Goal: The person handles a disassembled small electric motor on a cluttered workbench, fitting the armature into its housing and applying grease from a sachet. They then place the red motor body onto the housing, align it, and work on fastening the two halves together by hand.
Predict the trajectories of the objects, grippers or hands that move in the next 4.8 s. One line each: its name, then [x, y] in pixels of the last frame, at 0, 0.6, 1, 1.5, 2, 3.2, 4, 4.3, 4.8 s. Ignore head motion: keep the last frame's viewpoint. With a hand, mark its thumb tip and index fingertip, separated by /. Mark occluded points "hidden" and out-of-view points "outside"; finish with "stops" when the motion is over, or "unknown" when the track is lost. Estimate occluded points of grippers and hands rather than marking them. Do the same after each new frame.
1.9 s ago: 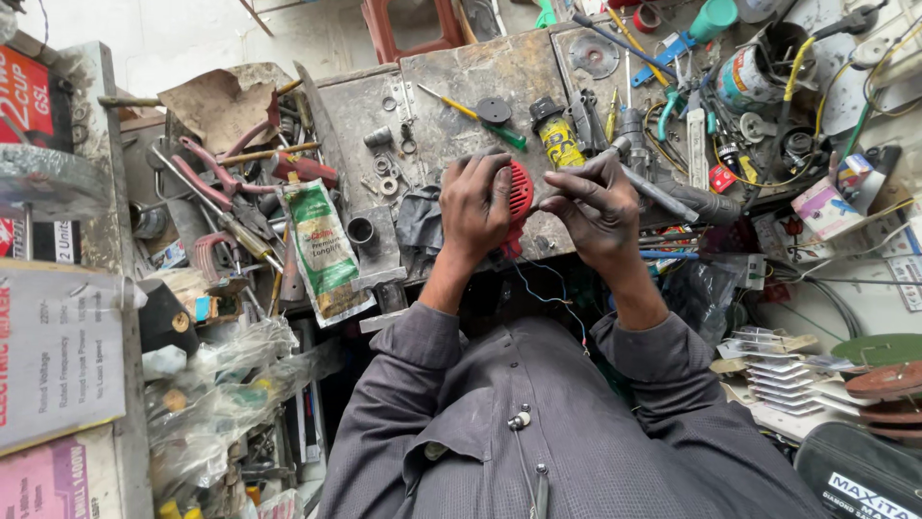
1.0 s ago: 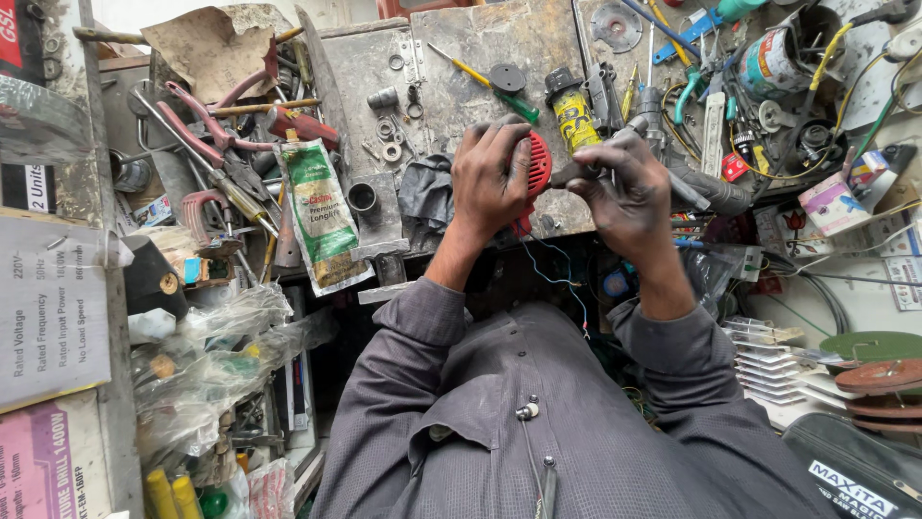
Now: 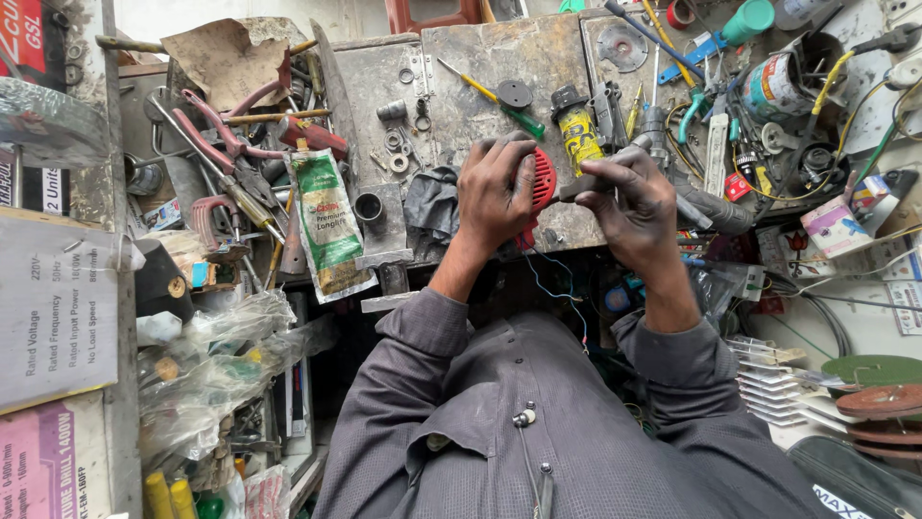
right hand: [573, 195]/[581, 164] [567, 190]/[590, 169] [579, 197]/[584, 164] [577, 195]/[579, 159] [583, 187]/[589, 153] [569, 197]/[576, 168] [580, 185]/[580, 154] [559, 180]/[573, 161] [559, 182]/[568, 162]

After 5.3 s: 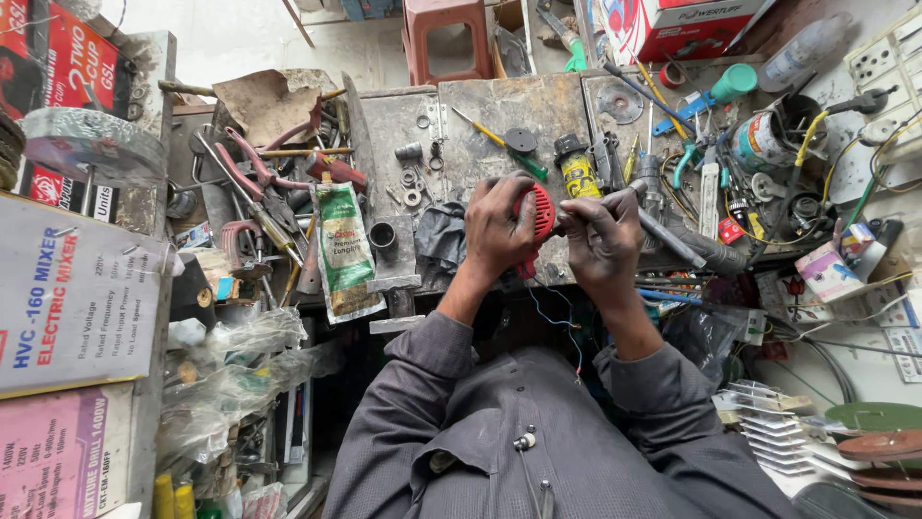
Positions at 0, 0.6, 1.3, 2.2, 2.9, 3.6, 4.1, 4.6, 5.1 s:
right hand: [564, 212]/[569, 200] [576, 214]/[578, 196] [578, 225]/[578, 198] [563, 220]/[572, 194] [572, 229]/[573, 202] [571, 220]/[573, 199] [565, 215]/[568, 199] [571, 228]/[574, 199] [570, 232]/[570, 205]

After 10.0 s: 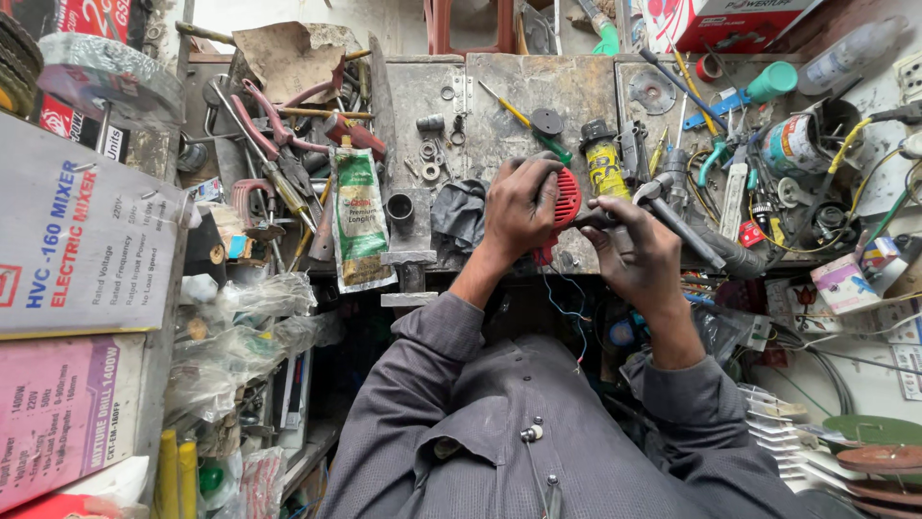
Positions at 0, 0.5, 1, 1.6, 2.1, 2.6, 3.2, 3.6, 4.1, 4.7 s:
red vented motor body: [562, 202] [564, 202] [540, 206] [533, 204] stops
black-handled screwdriver: [601, 218] [640, 202] [522, 157] [491, 150] [522, 147] [534, 139] [525, 139] stops
left hand: [557, 176]/[561, 166] [564, 175]/[565, 153] [516, 192]/[515, 120] [507, 165]/[487, 111] [528, 154]/[534, 128] [523, 164]/[552, 139] [523, 161]/[538, 134] [521, 170]/[538, 136] [521, 152]/[514, 133] [517, 155]/[518, 144]
right hand: [591, 217]/[615, 186] [631, 204]/[661, 168] [544, 168]/[555, 126] [536, 140]/[529, 133] [551, 137]/[543, 133] [546, 148]/[543, 127] [536, 146]/[539, 140] [540, 144]/[536, 137] [544, 140]/[536, 136] [548, 142]/[541, 139]

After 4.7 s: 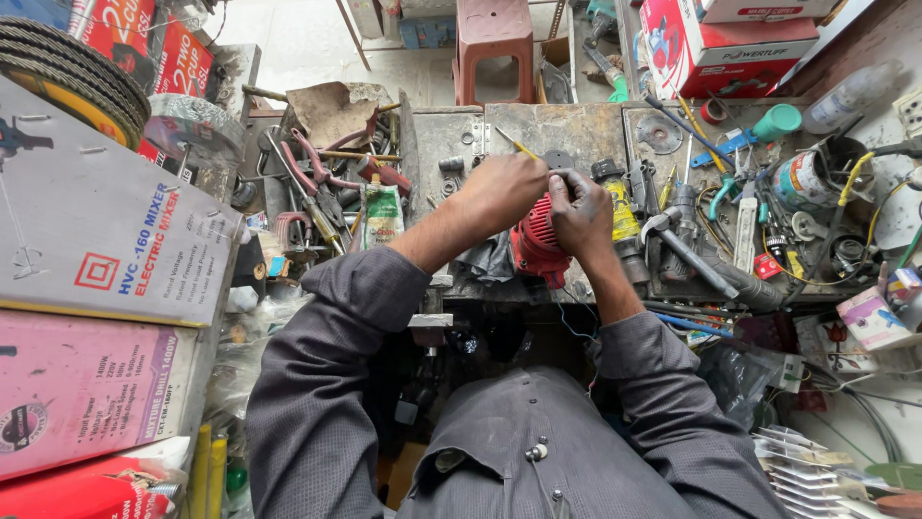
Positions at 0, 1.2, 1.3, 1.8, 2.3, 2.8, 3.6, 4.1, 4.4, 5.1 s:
left hand: [528, 191]/[529, 181] [530, 197]/[539, 179] [533, 191]/[528, 174] [530, 193]/[524, 178] [522, 194]/[513, 170] [524, 196]/[516, 175] [517, 202]/[529, 185] [518, 195]/[534, 175] [523, 182]/[518, 169] [530, 147]/[520, 184]

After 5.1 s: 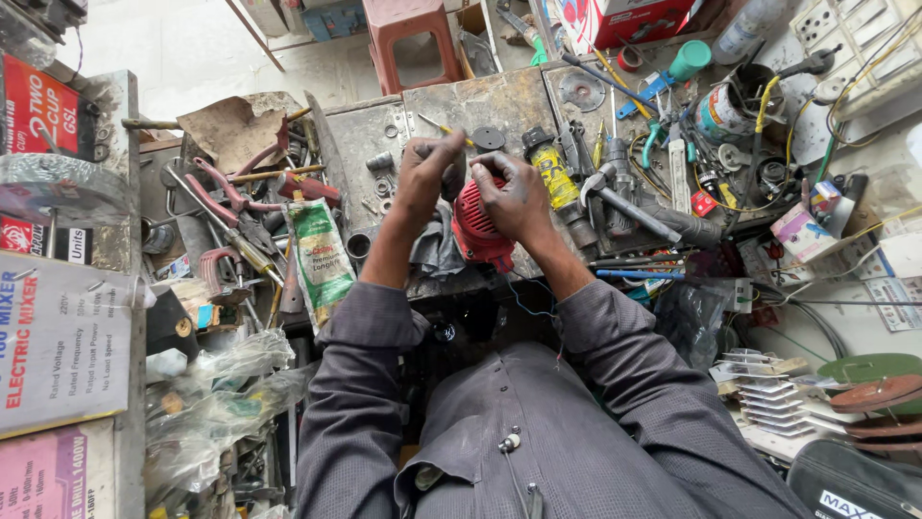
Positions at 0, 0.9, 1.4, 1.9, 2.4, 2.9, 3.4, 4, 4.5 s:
black-handled screwdriver: [451, 173] [438, 164] [449, 159] [454, 155] [459, 145] [450, 157] [449, 161] [451, 168] [448, 168]
left hand: [447, 133]/[446, 172] [433, 144]/[442, 152] [440, 144]/[454, 162] [455, 122]/[466, 148] [456, 130]/[469, 140] [446, 128]/[461, 151] [463, 118]/[470, 145] [454, 134]/[454, 159] [448, 136]/[450, 159]

